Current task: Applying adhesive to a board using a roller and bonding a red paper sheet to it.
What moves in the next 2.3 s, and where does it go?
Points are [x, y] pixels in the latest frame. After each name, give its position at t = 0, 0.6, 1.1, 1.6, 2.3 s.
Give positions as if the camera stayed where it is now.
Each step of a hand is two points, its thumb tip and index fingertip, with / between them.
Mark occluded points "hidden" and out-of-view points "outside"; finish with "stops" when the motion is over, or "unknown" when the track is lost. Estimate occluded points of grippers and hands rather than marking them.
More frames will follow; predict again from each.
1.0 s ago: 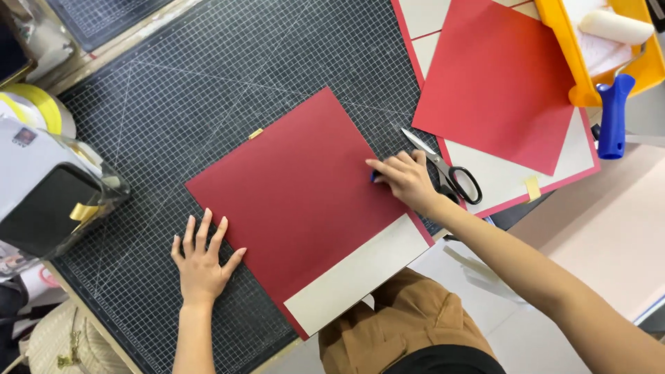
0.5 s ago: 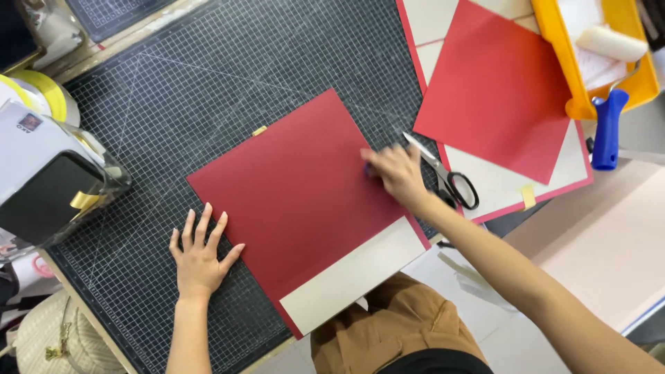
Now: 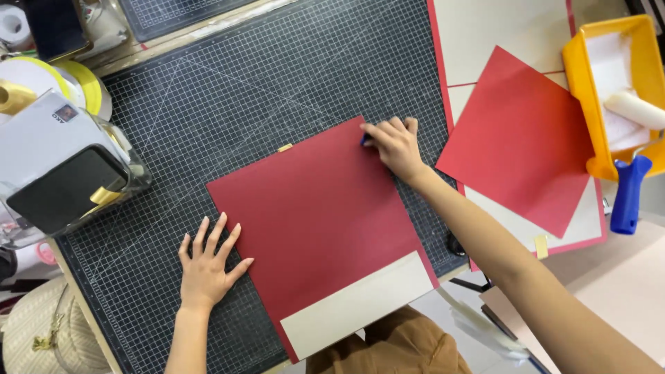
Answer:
blue plastic scraper: [376, 136] [379, 158] [362, 123] [355, 156] [336, 157]
right hand: [363, 141]/[363, 129] [375, 168]/[359, 162] [365, 136]/[345, 134] [356, 157]/[334, 158] [333, 159]/[313, 160]

